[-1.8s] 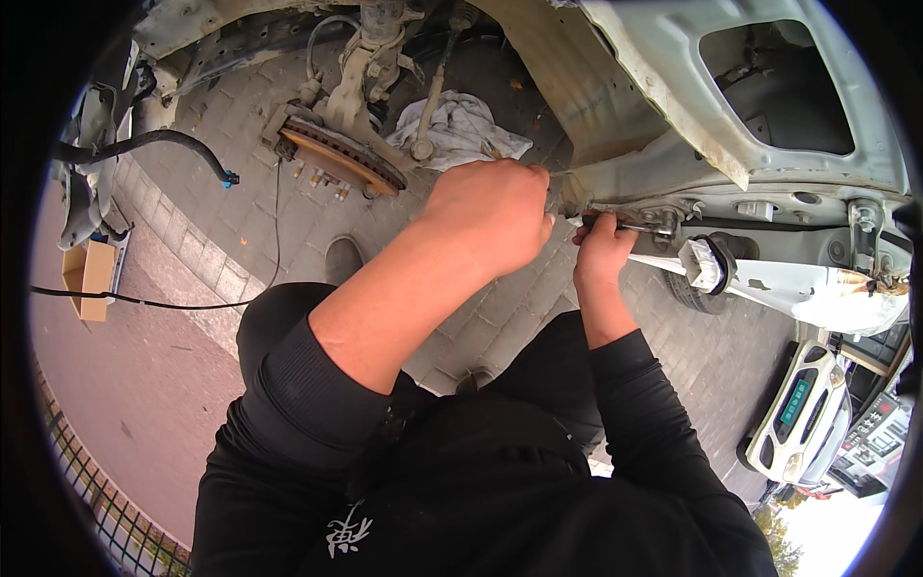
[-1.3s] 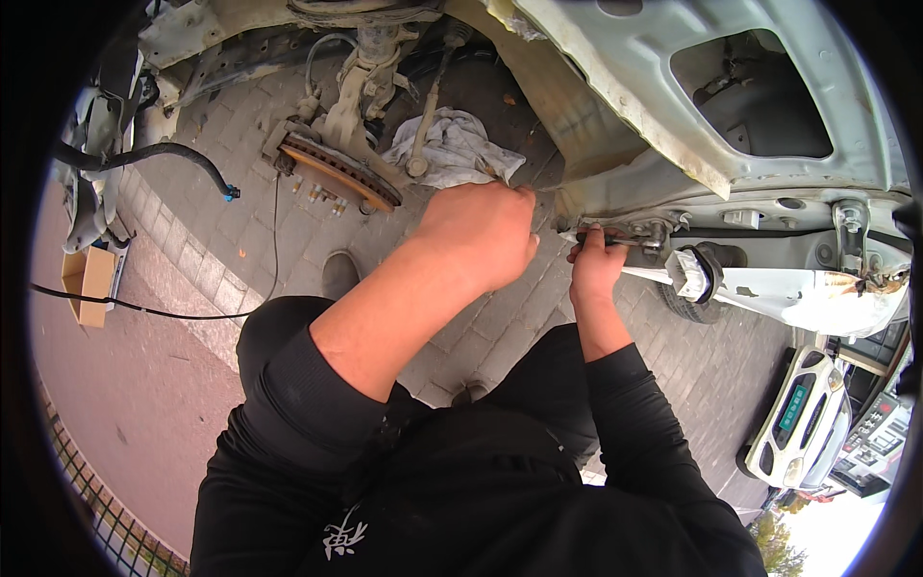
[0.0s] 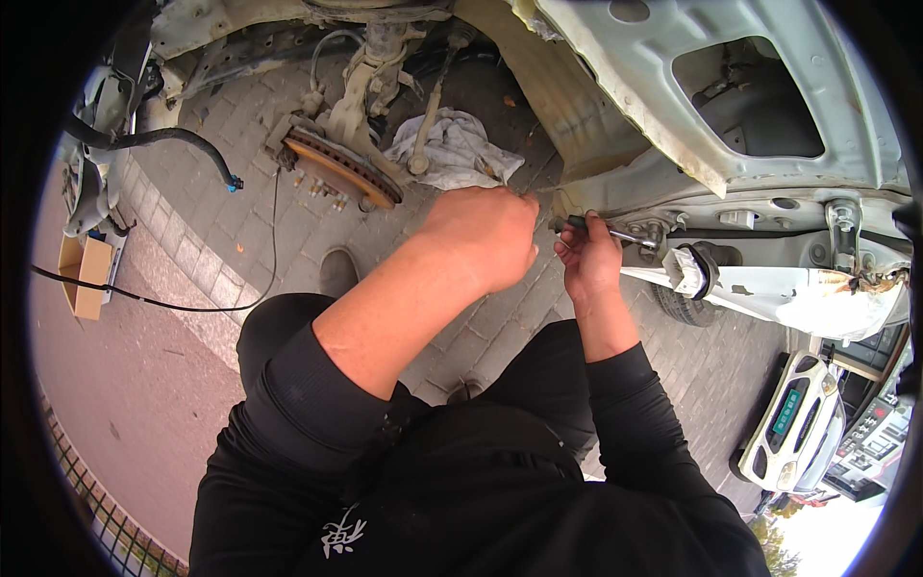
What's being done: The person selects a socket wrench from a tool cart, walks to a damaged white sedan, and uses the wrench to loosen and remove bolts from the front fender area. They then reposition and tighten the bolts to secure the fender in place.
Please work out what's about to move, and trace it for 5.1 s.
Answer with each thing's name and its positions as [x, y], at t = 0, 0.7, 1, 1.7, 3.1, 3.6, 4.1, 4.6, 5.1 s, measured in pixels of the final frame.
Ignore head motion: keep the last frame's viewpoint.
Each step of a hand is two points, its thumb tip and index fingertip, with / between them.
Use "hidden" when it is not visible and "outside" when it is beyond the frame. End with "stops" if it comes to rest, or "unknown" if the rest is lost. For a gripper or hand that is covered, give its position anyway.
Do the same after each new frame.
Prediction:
ratchet socket wrench with dark green handle: [609, 231] [601, 249] [599, 292] [780, 246] [740, 322] [842, 297] [784, 324] [801, 265] [822, 240]
left hand: [522, 248]/[512, 220] [526, 253]/[513, 224] [514, 245]/[501, 212] [503, 250]/[493, 216] [496, 260]/[492, 223] [514, 258]/[510, 221] [502, 242]/[495, 207] [492, 246]/[486, 208] [495, 251]/[493, 214]
right hand: [596, 209]/[582, 214] [578, 230]/[569, 234] [557, 283]/[548, 282] [758, 213]/[731, 231] [729, 340]/[717, 328] [844, 314]/[834, 319] [782, 335]/[755, 327] [808, 259]/[784, 247] [834, 238]/[826, 225]

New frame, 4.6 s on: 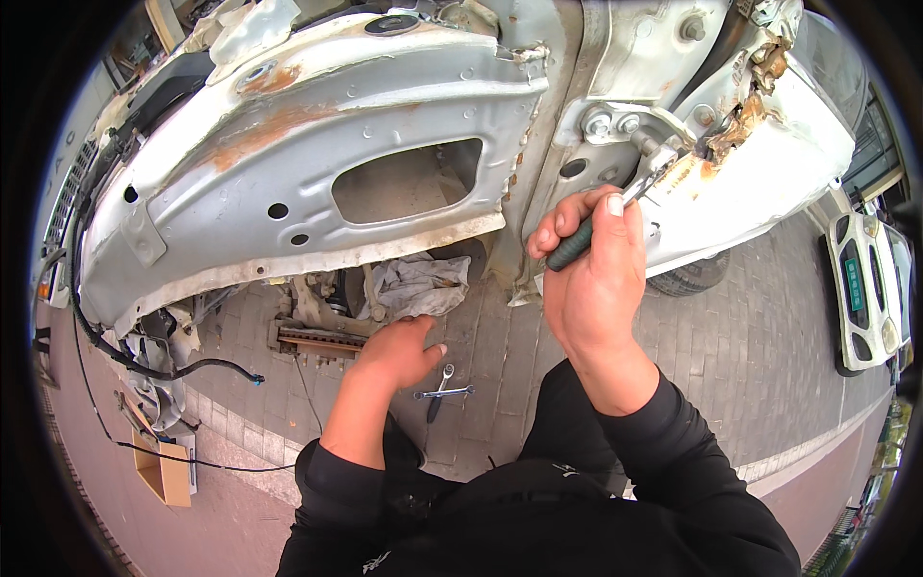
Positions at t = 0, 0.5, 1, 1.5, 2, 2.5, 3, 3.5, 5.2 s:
ratchet socket wrench with dark green handle: [617, 205] [590, 175] [615, 188] [598, 176] [592, 176] [619, 170] [613, 160] [615, 156] [620, 152]
left hand: [440, 349]/[428, 323] [443, 351]/[434, 324] [450, 352]/[440, 325] [449, 353]/[440, 326] [548, 253]/[558, 188] [597, 191]/[576, 178] [614, 176]/[586, 190] [608, 173]/[574, 183] [598, 174]/[559, 179]
right hand: [616, 195]/[587, 208] [612, 154]/[574, 164] [590, 180]/[580, 191] [581, 160]/[558, 174] [611, 153]/[590, 173] [648, 197]/[654, 169] [647, 176]/[636, 153] [651, 181]/[641, 148] [645, 156]/[660, 155]

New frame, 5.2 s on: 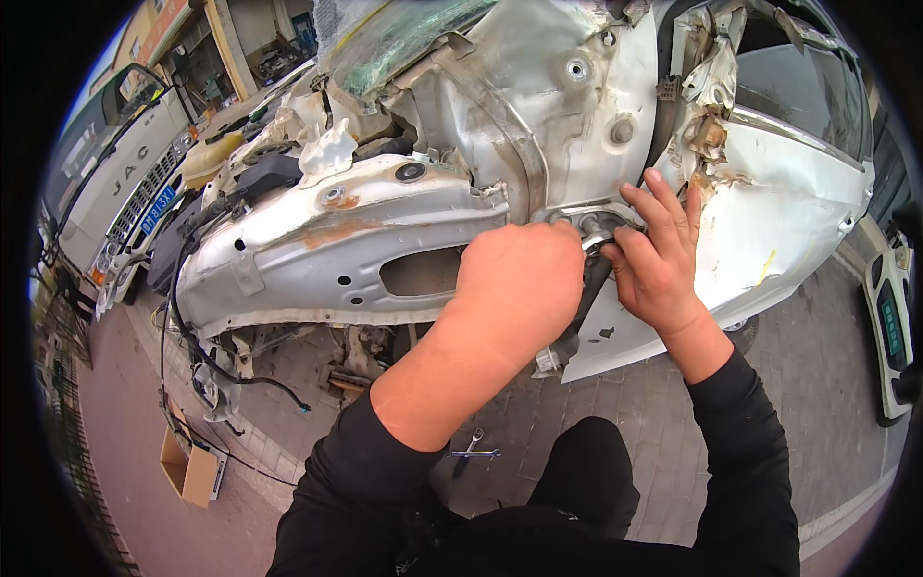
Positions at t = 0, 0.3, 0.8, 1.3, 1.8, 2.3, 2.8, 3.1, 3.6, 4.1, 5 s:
ratchet socket wrench with dark green handle: [588, 242] [595, 256] [582, 253] [588, 245] [591, 260] [559, 255] [559, 253] [575, 244] stops
left hand: [571, 262]/[542, 268] [595, 268]/[584, 280] [583, 267]/[562, 276] [571, 259]/[547, 270] [584, 271]/[572, 279] [550, 273]/[528, 284] [550, 275]/[523, 279] [565, 267]/[543, 275] [570, 264]/[554, 272] [563, 263]/[543, 262] [571, 263]/[558, 261]
right hand: [610, 243]/[621, 241] [607, 244]/[616, 237] [606, 243]/[618, 238] [606, 242]/[616, 231] [609, 245]/[617, 230] [580, 251]/[592, 238] [585, 244]/[596, 229] stops

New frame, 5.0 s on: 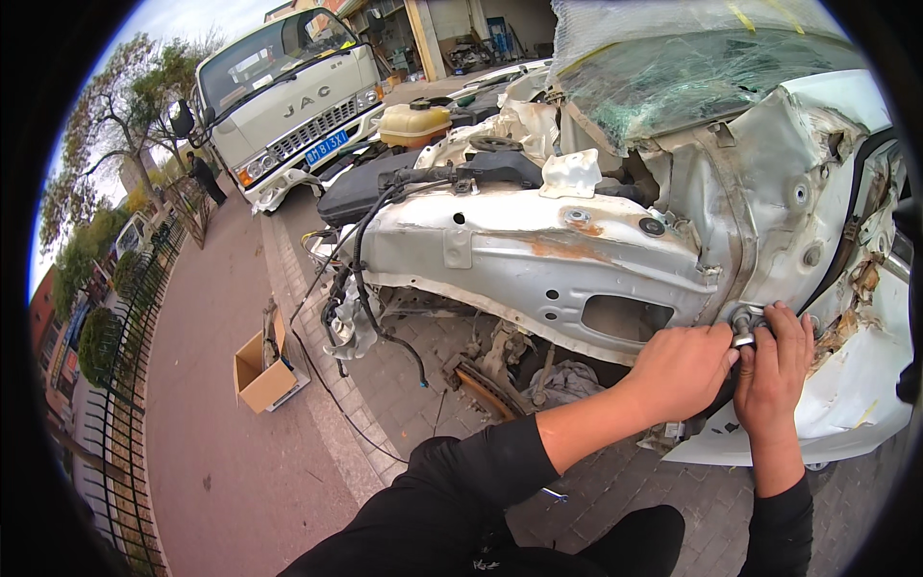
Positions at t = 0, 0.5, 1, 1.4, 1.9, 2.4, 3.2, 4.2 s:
ratchet socket wrench with dark green handle: [740, 340] [760, 307] [740, 337] [743, 356] [724, 350] [700, 365] [721, 354] [700, 360]
left hand: [732, 354]/[722, 348] [719, 350]/[712, 345] [731, 361]/[723, 359] [741, 378]/[737, 361] [688, 378]/[702, 353] [619, 404]/[636, 375] [576, 450]/[581, 428] unknown
right hand: [753, 343]/[762, 327] [756, 337]/[763, 324] [755, 331]/[759, 311] [761, 330]/[762, 311] [749, 339]/[762, 322] [724, 339]/[716, 344] [719, 340]/[727, 341] [717, 339]/[718, 341]

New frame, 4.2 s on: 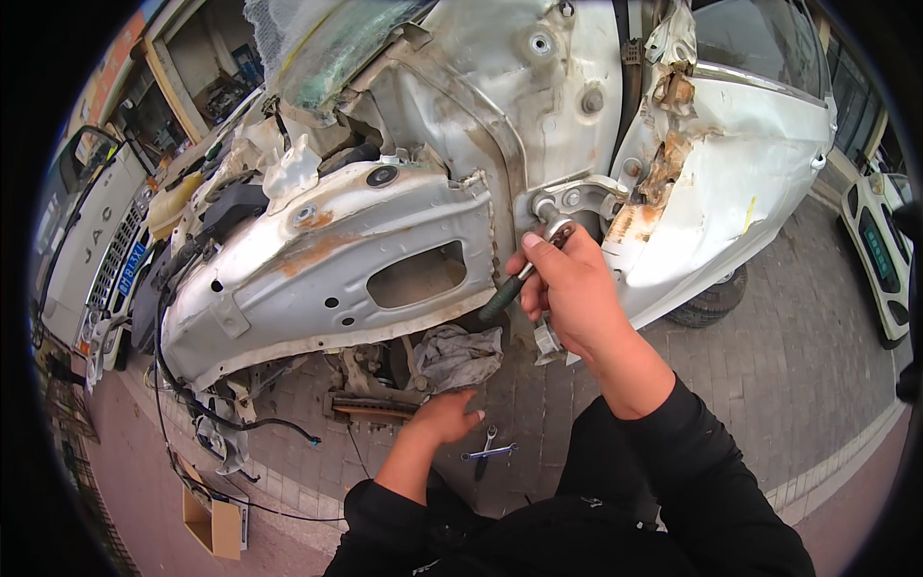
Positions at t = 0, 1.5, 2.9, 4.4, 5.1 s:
ratchet socket wrench with dark green handle: [528, 268] [522, 270] [523, 429] hidden hidden
right hand: [533, 238]/[537, 240] [528, 240]/[529, 240] [514, 414]/[520, 413] [553, 326]/[530, 318] [552, 320]/[541, 311]

